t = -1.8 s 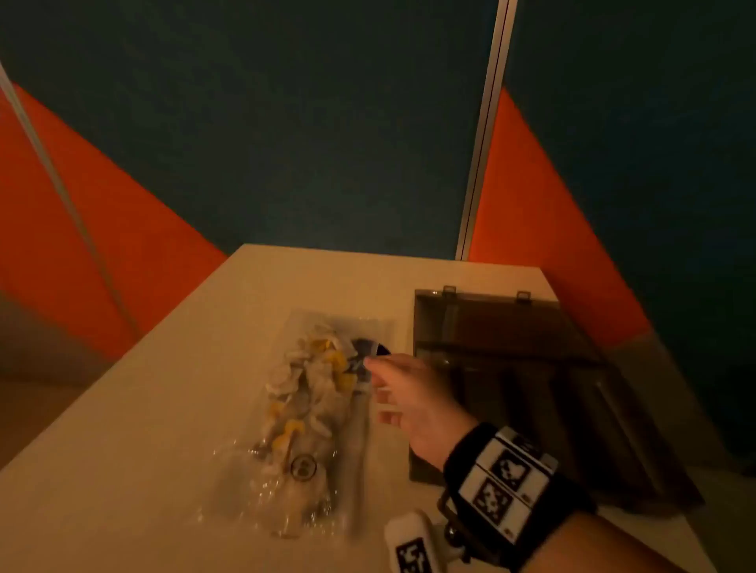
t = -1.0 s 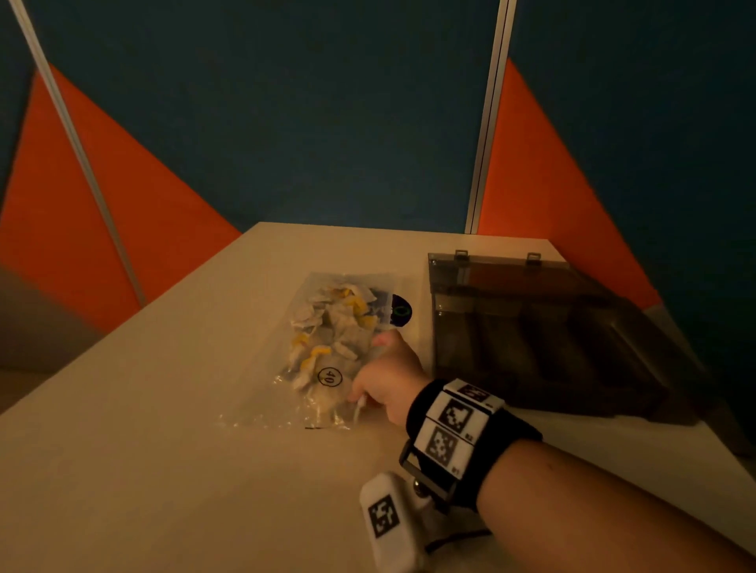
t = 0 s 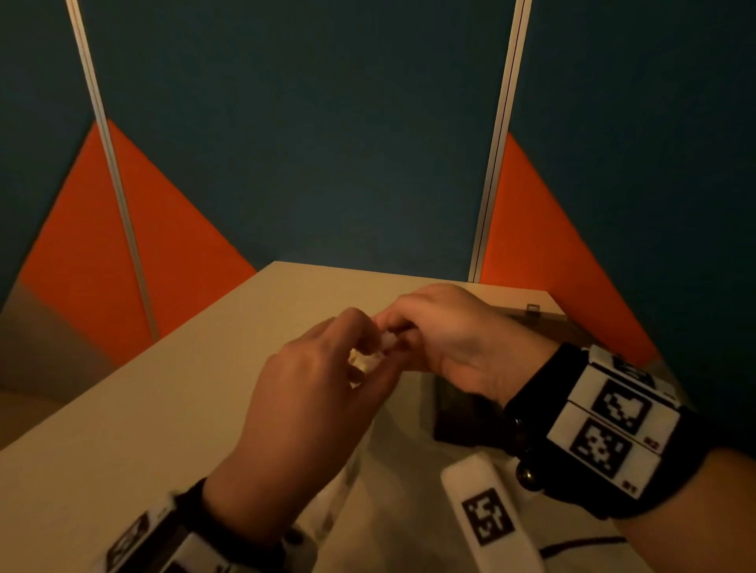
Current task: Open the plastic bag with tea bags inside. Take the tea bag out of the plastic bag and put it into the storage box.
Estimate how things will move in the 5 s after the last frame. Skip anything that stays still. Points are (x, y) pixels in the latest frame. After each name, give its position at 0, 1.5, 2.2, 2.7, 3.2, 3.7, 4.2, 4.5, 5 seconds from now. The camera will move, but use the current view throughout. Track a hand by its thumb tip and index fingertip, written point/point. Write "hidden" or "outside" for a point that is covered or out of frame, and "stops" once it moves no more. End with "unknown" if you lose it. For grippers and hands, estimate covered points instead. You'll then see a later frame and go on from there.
clear plastic bag: (366, 437) hidden (366, 426) (355, 419) (331, 419) (332, 389) (340, 400) (339, 399) (345, 411)
tea bag with yellow tag: hidden hidden hidden hidden hidden hidden hidden (357, 407) (367, 377)

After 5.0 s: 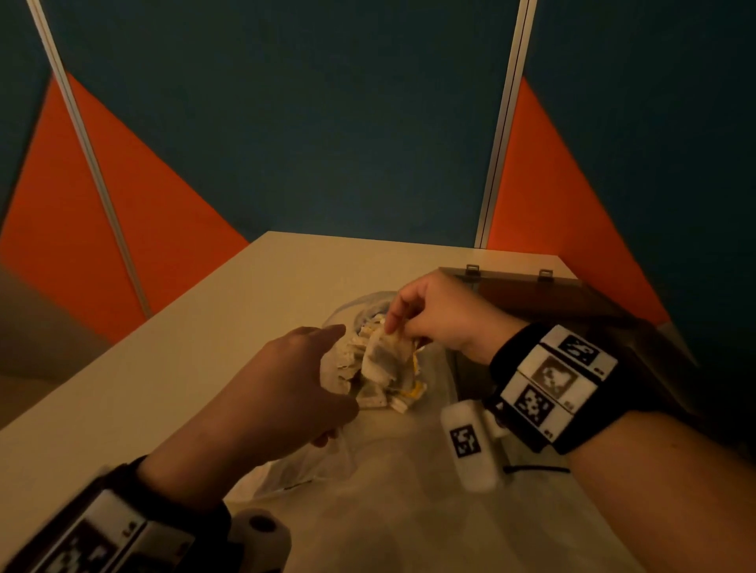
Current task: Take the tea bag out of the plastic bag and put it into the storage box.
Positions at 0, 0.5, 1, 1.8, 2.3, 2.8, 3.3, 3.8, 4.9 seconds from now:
clear plastic bag: (360, 396) (363, 395) (383, 376) (389, 372) (390, 362) (368, 393) (380, 415) (391, 403) (398, 410)
tea bag with yellow tag: (384, 357) (390, 402) (486, 278) (471, 320) (480, 317) stops
tea bag with yellow tag: hidden hidden hidden hidden hidden hidden hidden (407, 402) (413, 384)
left hand: (352, 403)/(350, 314) (358, 407)/(362, 319) (353, 395)/(337, 307) (356, 405)/(347, 304) (392, 397)/(366, 312) (355, 419)/(337, 309) (380, 427)/(360, 312) (379, 416)/(361, 305) (382, 418)/(364, 303)
right hand: (403, 333)/(384, 333) (394, 388)/(385, 396) (499, 275)/(488, 273) (478, 293)/(462, 298) (344, 454)/(313, 432) (377, 424)/(357, 427) (349, 398)/(378, 387) (394, 386)/(387, 373) (407, 379)/(387, 361)

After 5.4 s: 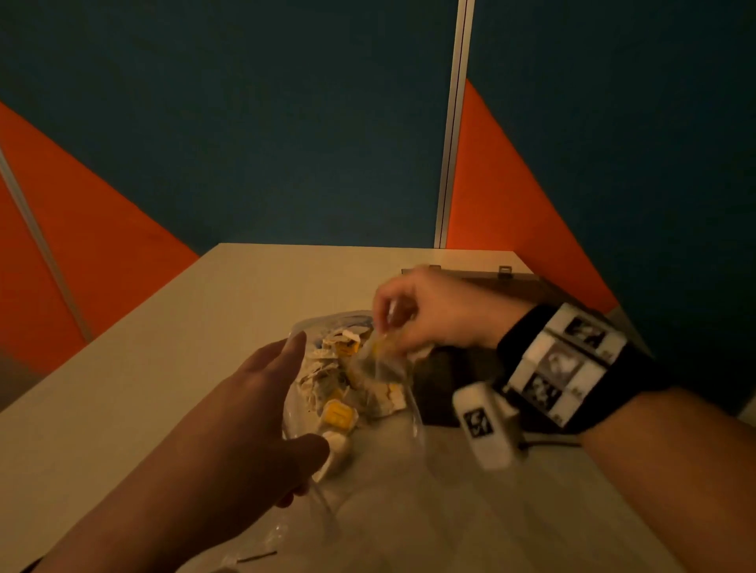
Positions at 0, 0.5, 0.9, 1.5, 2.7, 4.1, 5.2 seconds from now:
clear plastic bag: (351, 419) (351, 401) (351, 403) (341, 450) (350, 451) (348, 425) (355, 422)
tea bag with yellow tag: (380, 360) (437, 339) (434, 327) stops
tea bag with yellow tag: hidden hidden hidden (334, 430) (340, 396) (389, 350) (440, 348)
left hand: (330, 447)/(308, 320) (331, 446)/(306, 318) (327, 444)/(300, 316) (321, 457)/(293, 333) (329, 462)/(313, 333) (320, 447)/(298, 320) (337, 433)/(309, 317)
right hand: (382, 352)/(376, 340) (451, 337)/(435, 351) (427, 287)/(422, 296) (328, 411)/(338, 412) (340, 392)/(317, 376) (406, 344)/(396, 333) (337, 434)/(337, 417)

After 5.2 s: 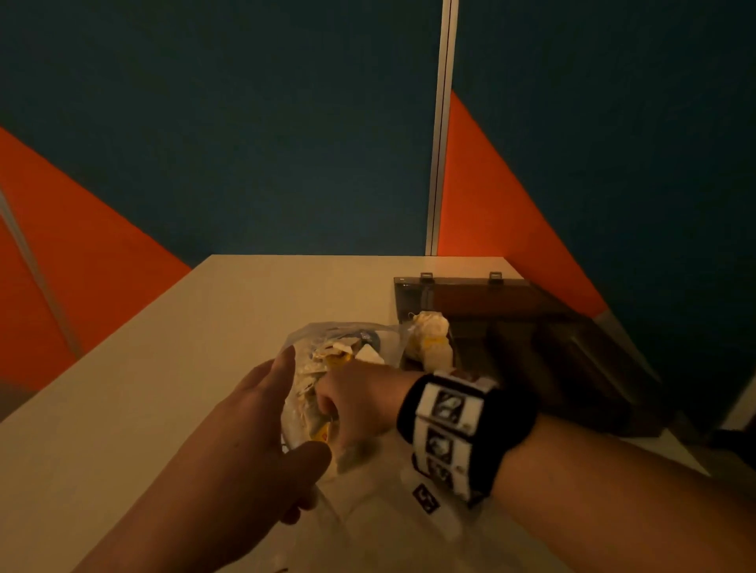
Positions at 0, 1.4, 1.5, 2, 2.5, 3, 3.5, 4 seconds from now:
tea bag with yellow tag: hidden (320, 386) (327, 374) (352, 380) (354, 410) (367, 342) (430, 383) (433, 384)
right hand: (332, 444)/(331, 427) (325, 367)/(311, 359) (333, 360)/(319, 349) (352, 369)/(340, 350) (360, 401)/(341, 406) (382, 339)/(370, 319) (439, 368)/(421, 379) (434, 353)/(410, 340)

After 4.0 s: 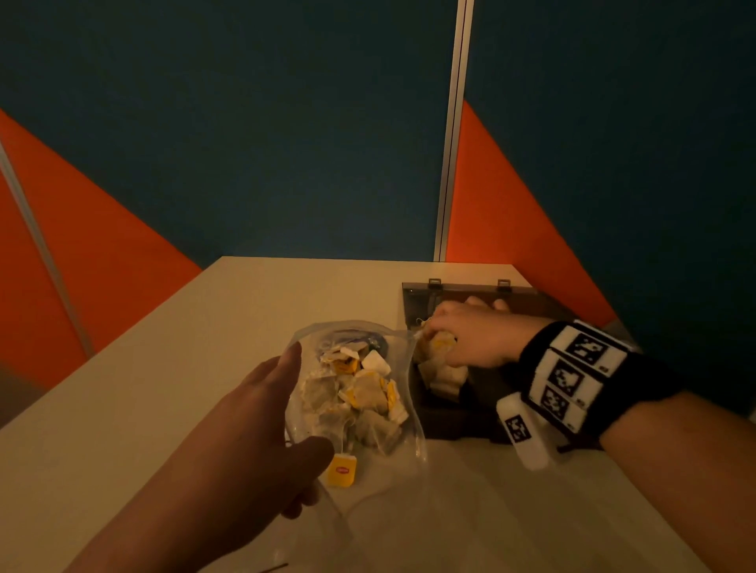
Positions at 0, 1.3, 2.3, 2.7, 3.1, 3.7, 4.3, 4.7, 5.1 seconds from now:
clear plastic bag: (357, 428) (357, 446) (356, 442) (353, 433) (356, 430) (353, 430) (355, 437) stops
tea bag with yellow tag: hidden (349, 436) (345, 425) (357, 384) (448, 323) (444, 371) hidden hidden hidden
tea bag with yellow tag: hidden hidden hidden hidden hidden hidden hidden (359, 409) (351, 387)
right hand: (443, 359)/(419, 345) (324, 438)/(340, 414) (343, 416)/(345, 415) (355, 393)/(345, 376) (458, 314)/(445, 313) (443, 361)/(442, 358) (357, 391)/(371, 409) (366, 383)/(353, 397) (358, 370)/(341, 382)

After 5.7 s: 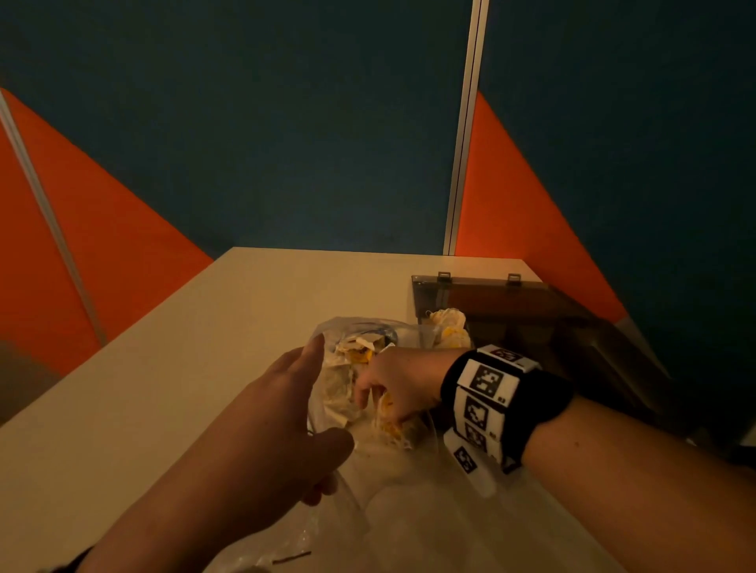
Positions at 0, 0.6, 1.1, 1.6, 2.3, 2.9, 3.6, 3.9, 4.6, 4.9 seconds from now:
clear plastic bag: (370, 425) (373, 420) (374, 411) (376, 404) (379, 408) (375, 428) (365, 430) (366, 429) (369, 419) (372, 411)
tea bag with yellow tag: (390, 413) (394, 381) (492, 292) (499, 346) (503, 335) stops
tea bag with yellow tag: hidden hidden (417, 405) (417, 405) (417, 405) (417, 405) (346, 427) (341, 396) (369, 371) (458, 289)
right hand: (389, 418)/(356, 403) (386, 382)/(380, 367) (499, 283)/(488, 285) (513, 340)/(493, 345) (480, 302)/(474, 305) (391, 394)/(390, 392) (330, 420)/(341, 406) (341, 385)/(338, 381) (373, 355)/(359, 346) (449, 289)/(446, 280)

